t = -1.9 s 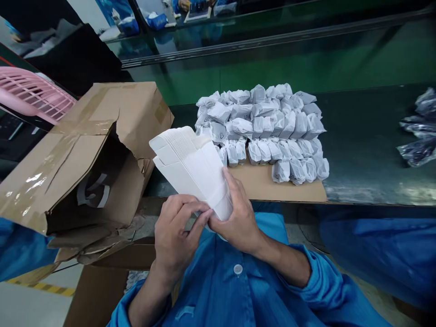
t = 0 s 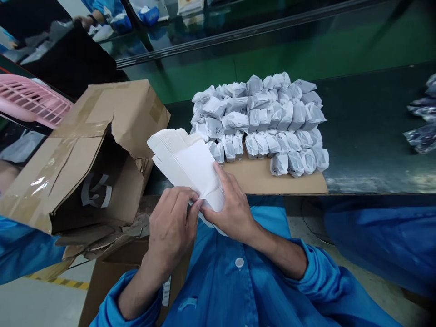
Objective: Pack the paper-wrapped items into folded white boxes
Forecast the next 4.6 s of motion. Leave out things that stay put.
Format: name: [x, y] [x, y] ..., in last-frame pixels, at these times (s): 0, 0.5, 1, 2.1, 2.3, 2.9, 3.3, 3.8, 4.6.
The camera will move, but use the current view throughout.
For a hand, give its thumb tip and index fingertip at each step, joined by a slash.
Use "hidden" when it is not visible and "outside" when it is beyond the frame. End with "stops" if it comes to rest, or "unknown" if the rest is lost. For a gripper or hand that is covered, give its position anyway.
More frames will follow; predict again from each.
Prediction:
stack of flat white box blanks: [191, 173] [192, 179] [222, 188] [235, 207] [225, 208] [222, 214] [220, 203] [213, 203] [216, 209]
white paper band: [210, 192] [212, 195] [173, 193] [114, 176] stops
left hand: [199, 199]/[198, 201] [206, 203]/[199, 209] [136, 186]/[133, 193] [107, 172]/[94, 172] [148, 199]/[135, 177] [195, 192]/[188, 173] [186, 185]/[183, 172] [188, 186]/[180, 174] [175, 197]/[177, 189]
right hand: [201, 202]/[214, 163] [201, 207]/[213, 166] [244, 204]/[224, 181] [258, 210]/[225, 199] [243, 213]/[218, 199] [237, 231]/[230, 206] [238, 210]/[235, 194] [221, 214]/[219, 193] [231, 213]/[230, 201]

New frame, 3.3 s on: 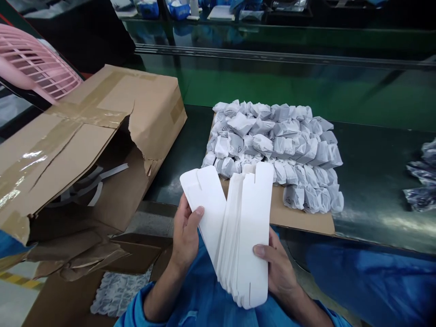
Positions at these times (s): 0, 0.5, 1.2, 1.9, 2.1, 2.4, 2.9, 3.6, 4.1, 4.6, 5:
stack of flat white box blanks: [235, 232] [231, 232] [233, 238] [239, 224] [224, 193] [209, 166] [205, 185] [206, 228] [189, 126] [184, 129] [187, 122]
left hand: [201, 204]/[196, 185] [204, 206]/[193, 187] [184, 213]/[183, 200] [189, 216]/[180, 201] [180, 210]/[172, 193] unknown
right hand: [255, 244]/[249, 221] [242, 250]/[235, 219] [249, 248]/[243, 229] [252, 247]/[250, 221] [265, 238]/[278, 202] [168, 200]/[158, 165] [166, 242]/[152, 216] [179, 235]/[192, 192] [184, 104]/[189, 104] unknown

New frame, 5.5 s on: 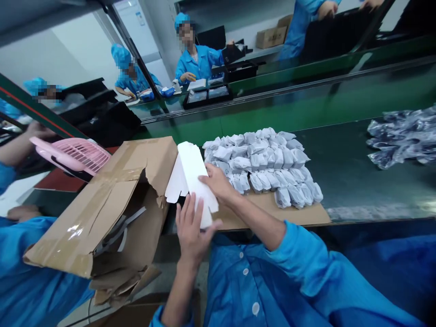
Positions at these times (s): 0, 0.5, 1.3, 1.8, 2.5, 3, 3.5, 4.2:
white folding box: [198, 182] [246, 244] [257, 198] [240, 205] [242, 213] [240, 214] [230, 215] [218, 215]
left hand: [207, 217]/[195, 201] [225, 239]/[223, 242] [228, 215]/[216, 188] [251, 206]/[233, 181] [253, 210]/[240, 190] [249, 213]/[233, 180] unknown
right hand: [201, 179]/[194, 172] [255, 255]/[246, 220] [277, 208]/[271, 190] [248, 202]/[242, 188] [246, 195]/[243, 192] [245, 199]/[239, 197] [239, 234]/[238, 193] [289, 210]/[279, 197]

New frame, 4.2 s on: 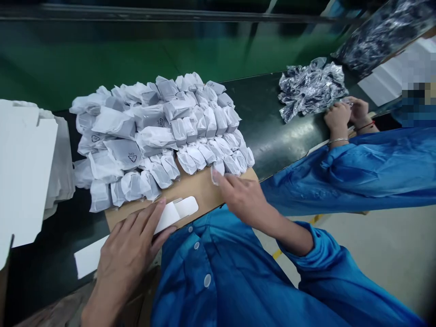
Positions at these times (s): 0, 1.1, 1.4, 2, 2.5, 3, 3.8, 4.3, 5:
white folding box: [133, 236] [119, 241] [119, 242] [181, 197] [265, 134] [265, 134] hidden hidden hidden
white folding box: hidden hidden hidden hidden outside [152, 237] [169, 211] [152, 247] [172, 250]
paper-wrapped item: [218, 172] [187, 202] [176, 210] hidden hidden hidden hidden hidden hidden
left hand: [168, 224]/[163, 198] [154, 234]/[176, 227] [157, 235]/[179, 227] [147, 229]/[118, 214] outside [96, 253]/[103, 238] [89, 293]/[48, 272] [176, 236]/[100, 216] [191, 248]/[173, 237]
right hand: [226, 187]/[215, 174] [196, 211]/[188, 195] [180, 214]/[170, 206] unknown

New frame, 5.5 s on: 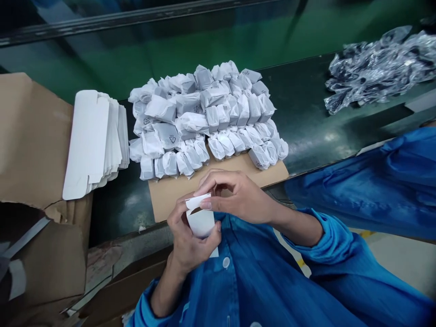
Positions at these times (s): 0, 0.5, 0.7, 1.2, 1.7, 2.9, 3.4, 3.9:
white folding box: [202, 223] [192, 229] [195, 224] [159, 216] [171, 199] [163, 202] [163, 204] [322, 115]
paper-wrapped item: [259, 157] [259, 157] [259, 157] [259, 157] [259, 156] [210, 189] hidden hidden
left hand: [217, 218]/[195, 199] [208, 224]/[187, 198] [210, 223]/[193, 192] [164, 206]/[127, 190] [190, 199]/[190, 176] [196, 202]/[212, 202] [200, 203]/[209, 199] [102, 157]/[96, 145]
right hand: [197, 206]/[196, 199] [198, 225]/[188, 214] [204, 222]/[192, 219] [202, 236]/[193, 194] [251, 166]/[257, 157] [216, 192]/[205, 180] [200, 195]/[197, 170] [317, 56]/[310, 74]

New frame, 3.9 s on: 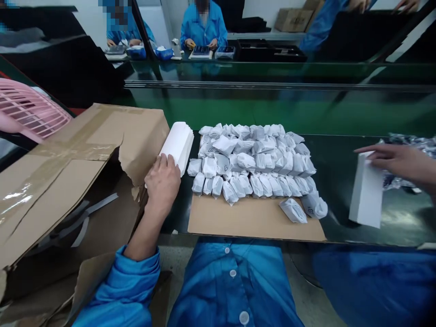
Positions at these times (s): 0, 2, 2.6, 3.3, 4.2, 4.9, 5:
white folding box: [174, 147] [234, 233] [233, 245] [239, 248] [238, 250] [226, 218] [224, 213]
left hand: [177, 165]/[175, 156] [240, 231]/[221, 201] [243, 243]/[235, 221] [243, 246]/[234, 219] [243, 248]/[234, 217] [227, 231]/[224, 207] [228, 236]/[234, 214]
right hand: [361, 143]/[354, 153] [243, 249]/[237, 206] [256, 198]/[248, 201] [247, 213]/[243, 211] [242, 226]/[240, 229] [241, 247]/[237, 225] [248, 239]/[245, 219]

